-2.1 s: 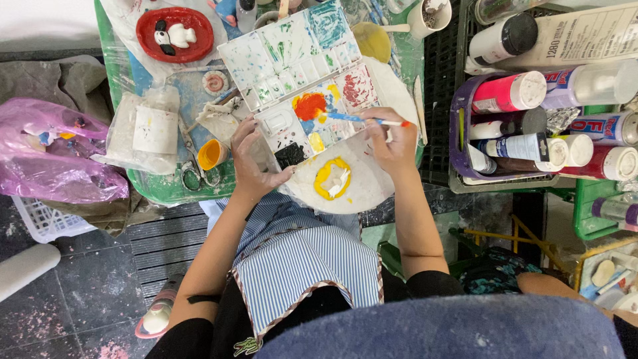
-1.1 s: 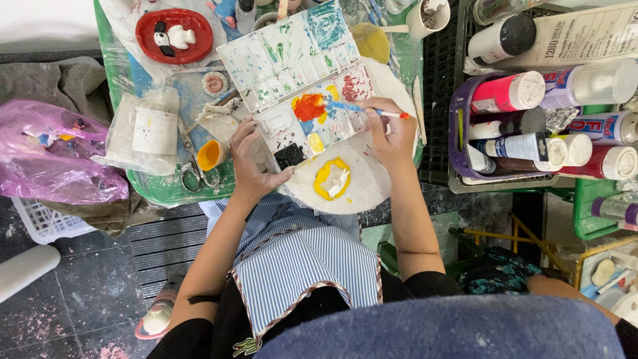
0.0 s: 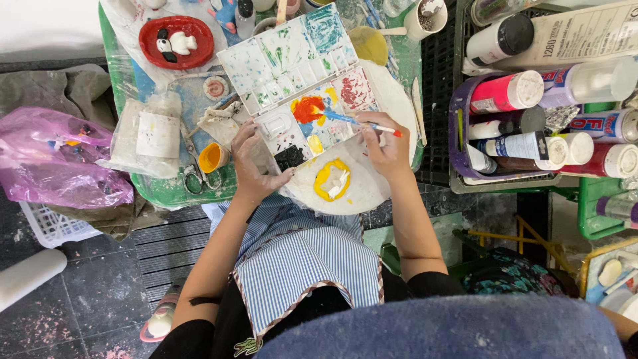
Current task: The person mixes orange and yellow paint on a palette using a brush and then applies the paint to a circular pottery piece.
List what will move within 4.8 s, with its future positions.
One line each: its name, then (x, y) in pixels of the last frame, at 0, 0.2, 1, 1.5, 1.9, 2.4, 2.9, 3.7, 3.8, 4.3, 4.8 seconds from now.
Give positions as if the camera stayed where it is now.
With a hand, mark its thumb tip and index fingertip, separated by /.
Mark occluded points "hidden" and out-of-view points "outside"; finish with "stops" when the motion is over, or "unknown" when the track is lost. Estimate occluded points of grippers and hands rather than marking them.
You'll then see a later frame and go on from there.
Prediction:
blue paintbrush with orange end: (359, 123) (357, 122) (335, 135) (331, 130) (310, 118) (284, 112) (274, 111) (260, 107) (260, 106) (252, 110) (258, 125)
pink metal tweezers: hidden hidden hidden (394, 164) (394, 164) (394, 164) (394, 164) (394, 164) (391, 162) (358, 139) (334, 142)
left hand: (292, 166)/(256, 137) (292, 166)/(256, 137) (294, 169)/(269, 138) (322, 141)/(320, 128) (299, 122)/(294, 112) (286, 121)/(283, 115) (280, 119)/(273, 110) (270, 112)/(261, 105) (269, 110)/(261, 104) (262, 112)/(251, 105) (269, 123)/(257, 121)
right hand: (367, 128)/(361, 121) (366, 130)/(359, 121) (339, 145)/(336, 131) (327, 140)/(321, 124) (340, 129)/(336, 110) (334, 126)/(332, 107) (338, 126)/(338, 107) (393, 160)/(395, 146) (391, 167)/(394, 152) (353, 146)/(362, 134) (323, 140)/(327, 133)

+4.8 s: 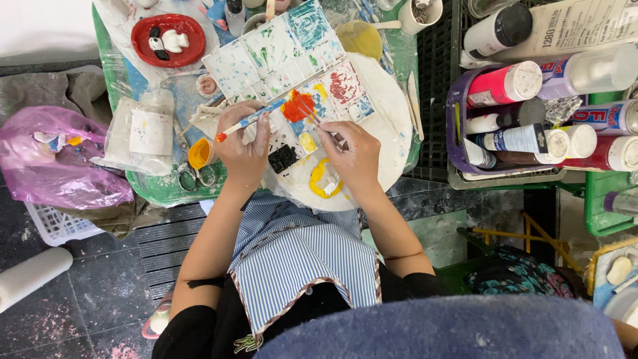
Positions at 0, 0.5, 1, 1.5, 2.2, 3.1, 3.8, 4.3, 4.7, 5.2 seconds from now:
blue paintbrush with orange end: (253, 118) (249, 121) (244, 115) (248, 118) (250, 123) (254, 139) (273, 144) (272, 144) (284, 148) (286, 151)
pink metal tweezers: (326, 131) (322, 120) (336, 116) (333, 124) (334, 115) (336, 117) (327, 119) stops
left hand: (264, 115)/(252, 113) (260, 122)/(247, 116) (253, 118)/(243, 108) (260, 120)/(251, 112) (260, 127)/(252, 120) (266, 132)/(260, 130) (281, 141)/(273, 135) (281, 139)/(270, 134) (283, 150)/(284, 141) (287, 152)/(287, 146)
right hand: (320, 132)/(323, 125) (323, 128)/(327, 122) (335, 122)/(341, 116) (330, 127)/(335, 122) (335, 121)/(337, 117) (337, 121)/(339, 117) (329, 127)/(331, 122) stops

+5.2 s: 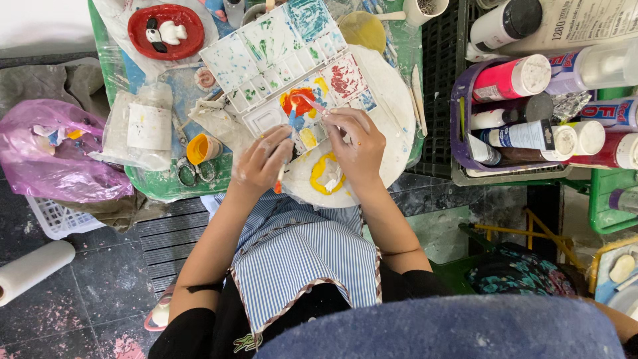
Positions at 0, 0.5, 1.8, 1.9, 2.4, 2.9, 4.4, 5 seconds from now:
blue paintbrush with orange end: (286, 146) (293, 144) (264, 123) (263, 123) (258, 123) (252, 122) (267, 135) (253, 114)
pink metal tweezers: (324, 113) (328, 117) (336, 112) (336, 112) (332, 114) (333, 113) (348, 113) (351, 120)
left hand: (287, 146)/(287, 140) (293, 150)/(295, 142) (268, 124)/(261, 121) (268, 124)/(260, 120) (262, 125)/(256, 118) (259, 123)/(250, 118) (272, 136)/(261, 129) (259, 117)/(252, 102)
right hand: (327, 122)/(329, 118) (328, 124)/(329, 119) (337, 118)/(342, 115) (335, 118)/(341, 115) (335, 118)/(338, 116) (333, 116)/(335, 113) (351, 119)/(360, 115) (363, 126)/(366, 122)

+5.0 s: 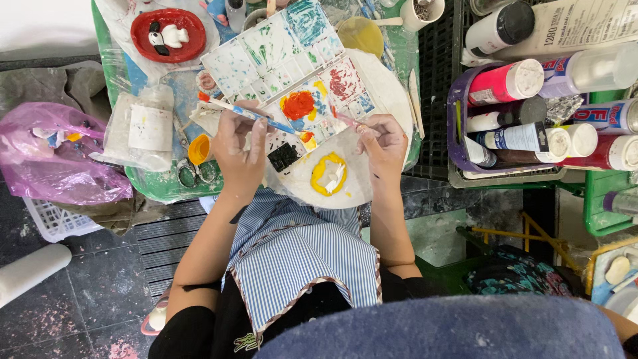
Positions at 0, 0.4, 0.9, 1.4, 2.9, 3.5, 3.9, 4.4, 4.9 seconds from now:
blue paintbrush with orange end: (255, 117) (250, 109) (250, 119) (244, 119) (250, 130) (248, 130) (250, 133) (253, 142) (255, 147)
pink metal tweezers: (351, 123) (349, 129) (335, 139) (336, 134) (335, 136) stops
left hand: (261, 119)/(254, 105) (255, 112)/(248, 98) (257, 119)/(248, 113) (249, 119)/(243, 115) (255, 129)/(246, 125) (253, 129)/(243, 124) (254, 133)/(245, 128) (259, 140)/(248, 139) (261, 141)/(248, 144)
right hand: (362, 129)/(366, 125) (351, 137)/(358, 130) (331, 140)/(341, 140) (335, 133)/(342, 132) (331, 138)/(339, 139) stops

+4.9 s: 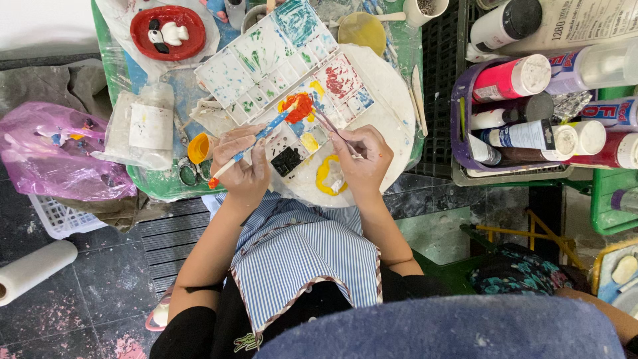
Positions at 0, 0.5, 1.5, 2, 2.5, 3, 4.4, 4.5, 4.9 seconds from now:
pink metal tweezers: (336, 135) (333, 136) (339, 133) (338, 127) stops
left hand: (261, 137)/(247, 140) (260, 139)/(245, 141) (261, 137)/(247, 140) (256, 137)/(242, 138) (254, 136)/(239, 135) (257, 137)/(244, 136) (257, 137)/(245, 135) (259, 138)/(247, 135) (270, 141)/(261, 143)
right hand: (334, 136)/(341, 136) (330, 139)/(338, 138) (335, 134)/(343, 134) (335, 132)/(343, 130) (339, 131)/(348, 130) (340, 130)/(349, 127) (344, 128)/(352, 126) (342, 130)/(351, 127) (337, 129)/(346, 129)

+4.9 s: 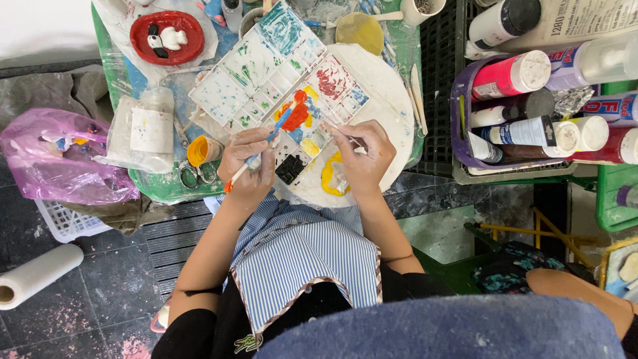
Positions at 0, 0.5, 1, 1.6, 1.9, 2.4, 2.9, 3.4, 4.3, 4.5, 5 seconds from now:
blue paintbrush with orange end: (264, 143) (261, 142) (260, 151) (262, 151) (256, 149) (256, 148) (265, 152) (270, 158) (271, 144) (277, 151) (251, 153)
pink metal tweezers: (337, 128) (340, 130) (344, 119) (347, 118) (343, 128) (349, 133) (346, 123) (347, 123) (345, 118) stops
left hand: (268, 143)/(259, 145) (267, 143)/(256, 145) (269, 148)/(257, 150) (270, 151)/(261, 154) (263, 149)/(251, 151) (265, 150)/(253, 151) (276, 156)/(264, 160) (283, 160)/(272, 165) (285, 139)/(275, 135) (287, 147)/(278, 143) (257, 149)/(258, 145)
right hand: (335, 131)/(343, 130) (336, 133)/(345, 132) (344, 126)/(351, 123) (346, 125)/(354, 124) (342, 131)/(352, 129) (343, 131)/(355, 130) (346, 126)/(355, 126) (346, 126)/(354, 125) (345, 125)/(352, 123) (340, 126)/(349, 123) (348, 125)/(353, 119)

